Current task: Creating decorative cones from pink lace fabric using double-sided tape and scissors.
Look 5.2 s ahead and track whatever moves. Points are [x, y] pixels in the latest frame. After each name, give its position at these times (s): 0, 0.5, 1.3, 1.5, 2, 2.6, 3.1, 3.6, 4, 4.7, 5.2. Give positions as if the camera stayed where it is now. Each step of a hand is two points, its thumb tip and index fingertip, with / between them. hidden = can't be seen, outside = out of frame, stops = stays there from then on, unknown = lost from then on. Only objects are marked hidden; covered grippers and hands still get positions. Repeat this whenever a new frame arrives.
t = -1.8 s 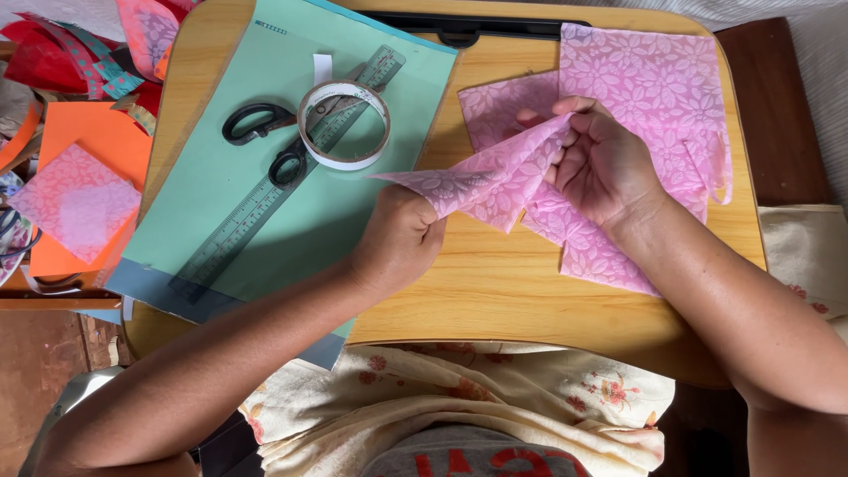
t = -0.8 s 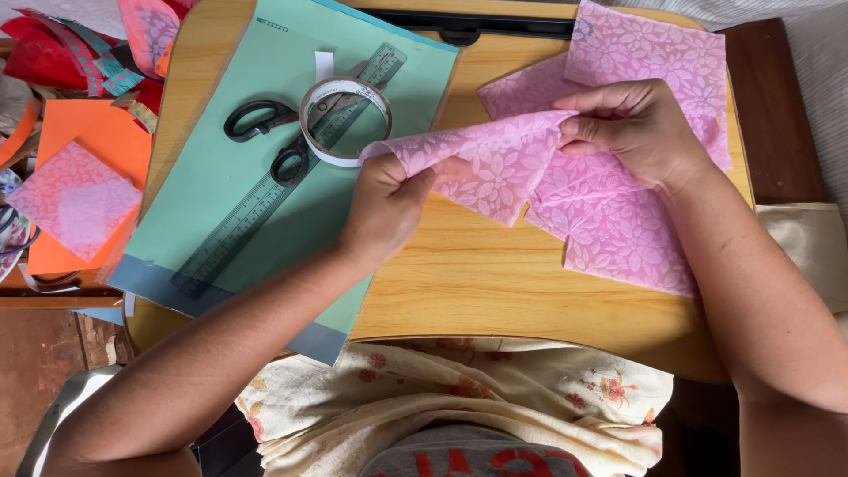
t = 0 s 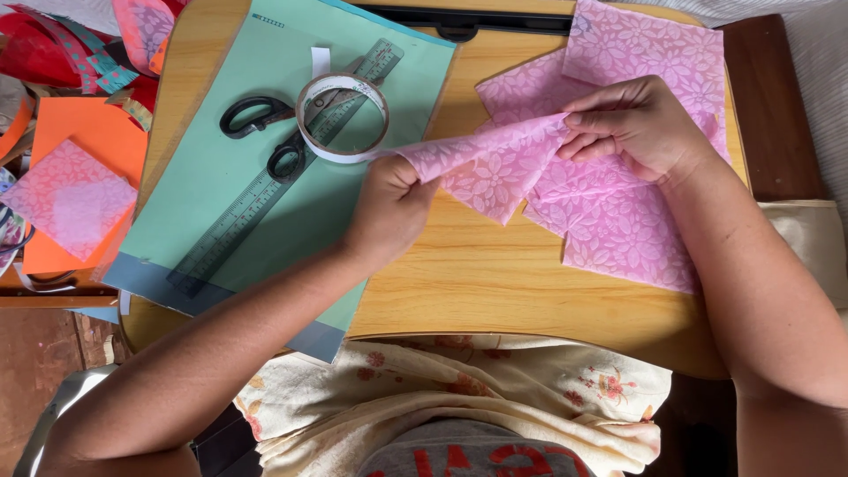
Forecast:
pink lace fabric square: [493, 162] [485, 174] [487, 186] [487, 187] [487, 192] [490, 196] [496, 197] [493, 200] [483, 200] [474, 209] [468, 165]
left hand: [448, 164]/[478, 153] [437, 206]/[423, 222] [447, 222]/[489, 208] [448, 222]/[485, 214] [451, 220]/[494, 196] [433, 210]/[446, 200] [454, 232]/[455, 256] [486, 280]/[468, 258] [481, 320]/[470, 261] [470, 301]/[468, 237] [449, 193]/[466, 191]
right hand: [568, 123]/[560, 113] [568, 123]/[556, 112] [572, 124]/[558, 121] [572, 124]/[558, 121] [571, 127]/[558, 124] [569, 128]/[558, 125] [572, 128]/[561, 127] [549, 136]/[549, 131] [541, 129]/[551, 119] [526, 185]/[535, 131] [554, 201]/[524, 130]

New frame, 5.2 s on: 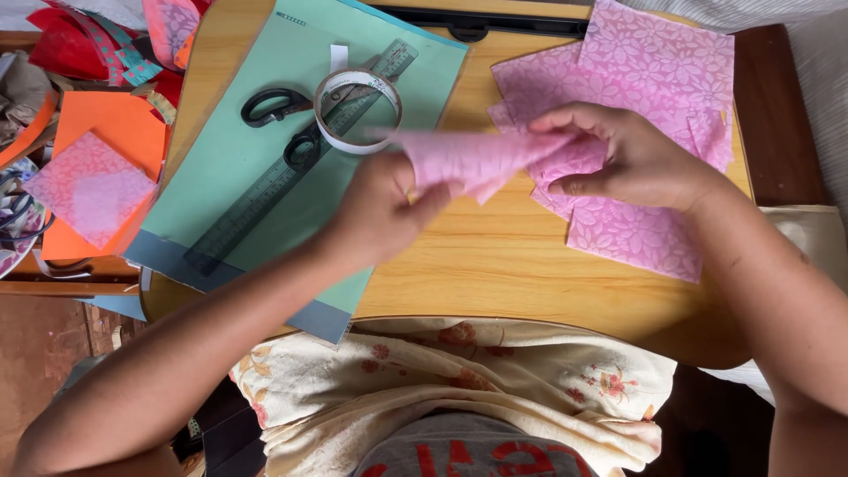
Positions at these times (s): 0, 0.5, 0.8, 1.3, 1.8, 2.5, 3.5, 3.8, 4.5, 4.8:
pink lace fabric square: [474, 159] [472, 99] [496, 94] [507, 58] [500, 56] [478, 46] [572, 34] [676, 170] [509, 97] [505, 119]
left hand: [456, 185]/[473, 183] [481, 94]/[464, 73] [494, 67]/[487, 63] outside/[491, 13] [479, 17]/[463, 30] [473, 31]/[445, 44] [562, 102]/[548, 91] [651, 161]/[714, 210] [559, 171]/[521, 27] [481, 119]/[508, 83]
right hand: [557, 196]/[529, 127] [512, 132]/[506, 129] [574, 60]/[486, 130] [514, 132]/[537, 152] [540, 104]/[505, 123] [516, 132]/[500, 114] [496, 128]/[507, 141] [515, 122]/[509, 121] [515, 141]/[523, 121] [507, 164]/[512, 93]

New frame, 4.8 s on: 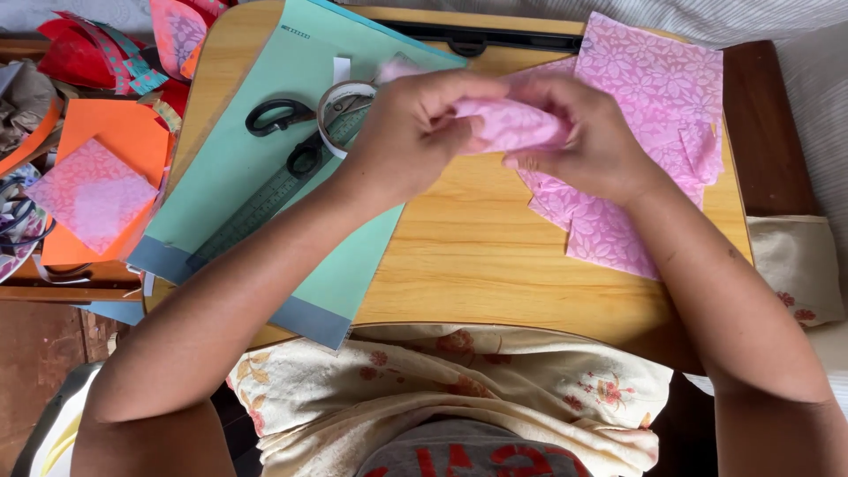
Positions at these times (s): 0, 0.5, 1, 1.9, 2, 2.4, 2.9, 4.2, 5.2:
pink lace fabric square: [504, 123] [481, 76] [468, 104] [497, 85] [495, 90] [482, 92] [474, 72] [504, 99] [499, 167]
roll of double-sided tape: [348, 117] [348, 117] [348, 117] [348, 117] [348, 117] [348, 117] [348, 117] [348, 117] [384, 136]
left hand: [481, 123]/[507, 89] [482, 128]/[516, 104] [438, 49]/[444, 22] [533, 123]/[514, 98] [522, 110]/[512, 119] [498, 116]/[492, 128] [505, 100]/[501, 102] [433, 37]/[419, 14] [458, 132]/[444, 147]
right hand: [505, 167]/[511, 99] [528, 110]/[524, 122] [499, 152]/[504, 158] [522, 131]/[515, 133] [526, 138]/[520, 138] [519, 126]/[534, 127] [512, 145]/[513, 143] [553, 131]/[545, 105] [556, 205]/[555, 210]

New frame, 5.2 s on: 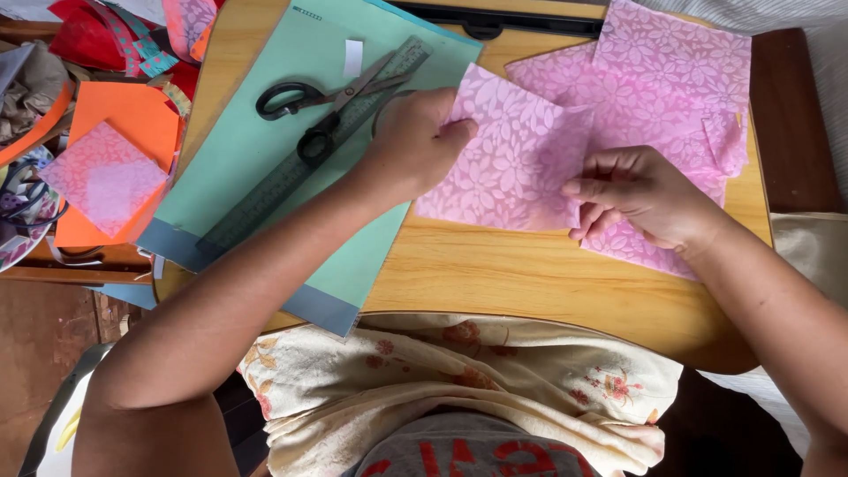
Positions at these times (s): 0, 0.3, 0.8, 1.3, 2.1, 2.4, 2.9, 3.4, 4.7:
pink lace fabric square: [510, 152] [485, 136] [485, 154] [481, 177] [476, 153] [477, 153] [465, 149] [475, 158] [471, 148]
roll of double-sided tape: [394, 117] [371, 72] stops
left hand: [469, 116]/[454, 131] [438, 92]/[423, 105] [416, 117]/[443, 114] [426, 152]/[453, 130] [436, 116]/[443, 119] [427, 117]/[435, 119] [410, 119]/[387, 111] [435, 107]/[434, 104] [433, 110]/[438, 111]
right hand: [568, 193]/[567, 198] [533, 176]/[536, 190] [549, 135]/[547, 126] [539, 134]/[539, 118] [540, 181]/[539, 120] [545, 189]/[537, 117] [547, 127]/[551, 139] [509, 116]/[495, 84] [553, 139]/[533, 121]

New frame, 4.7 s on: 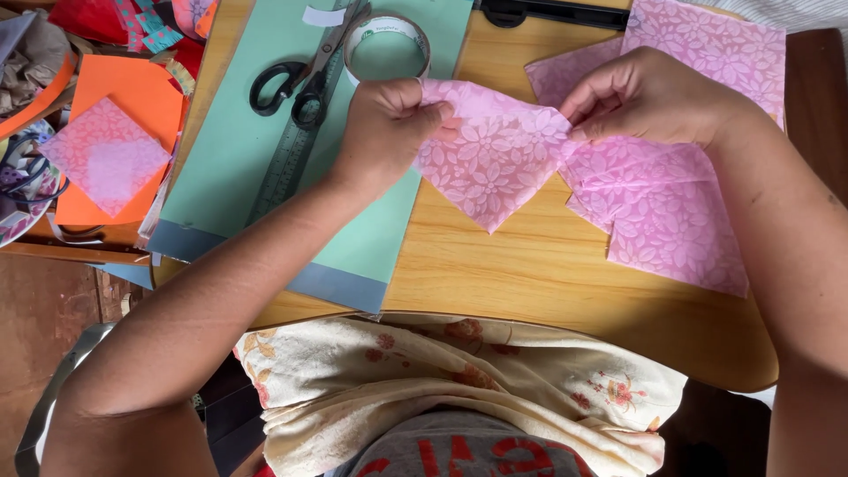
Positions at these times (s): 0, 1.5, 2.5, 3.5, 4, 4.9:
pink lace fabric square: [490, 148] [482, 170] [482, 163] [481, 151] [484, 159] [479, 167]
left hand: [453, 107]/[458, 108] [438, 162]/[467, 159] [442, 156]/[457, 156] [449, 154]/[465, 150] [433, 158]/[471, 159] [425, 186]/[416, 196]
right hand: [578, 142]/[557, 122] [568, 156]/[547, 146] [566, 156]/[553, 136] [569, 145]/[561, 140] [580, 148]/[565, 133] [582, 149]/[580, 136]

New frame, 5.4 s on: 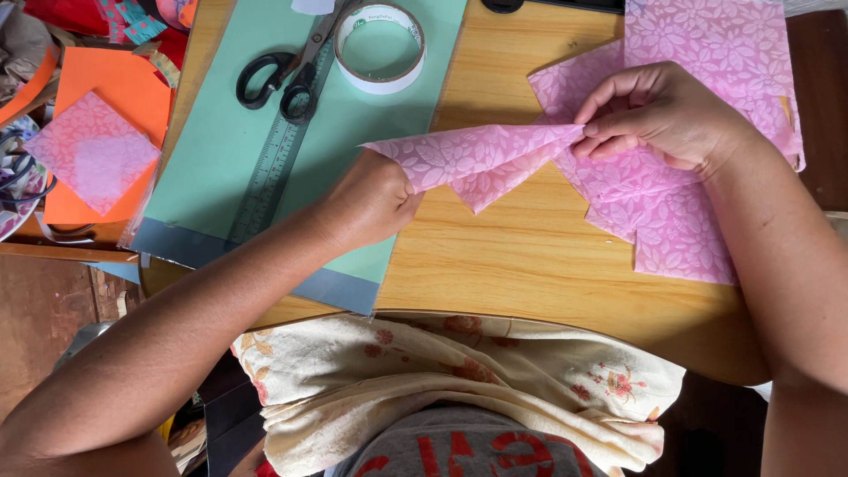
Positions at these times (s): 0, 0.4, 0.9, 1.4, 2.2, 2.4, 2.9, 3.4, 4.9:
pink lace fabric square: [474, 159] [473, 164] [468, 170] [467, 174] [464, 179] [464, 184] [459, 186] [456, 189] [531, 85]
pile of pink lace squares: [676, 134] [676, 134] [676, 134] [676, 134] [676, 134] [689, 131] [708, 125] stops
left hand: [411, 190]/[380, 206] [408, 193]/[423, 188] [410, 198]/[435, 189] [409, 205]/[438, 196] [420, 205]/[450, 195] [432, 204]/[445, 200] [430, 206]/[456, 188] [433, 207]/[444, 203] [460, 91]/[464, 86]
right hand: [587, 134]/[577, 121] [586, 132]/[580, 124] [591, 135]/[579, 126] [573, 134]/[577, 125] [553, 131]/[575, 137] [554, 131]/[589, 142] [547, 204]/[532, 135] [522, 275]/[525, 160] [598, 72]/outside

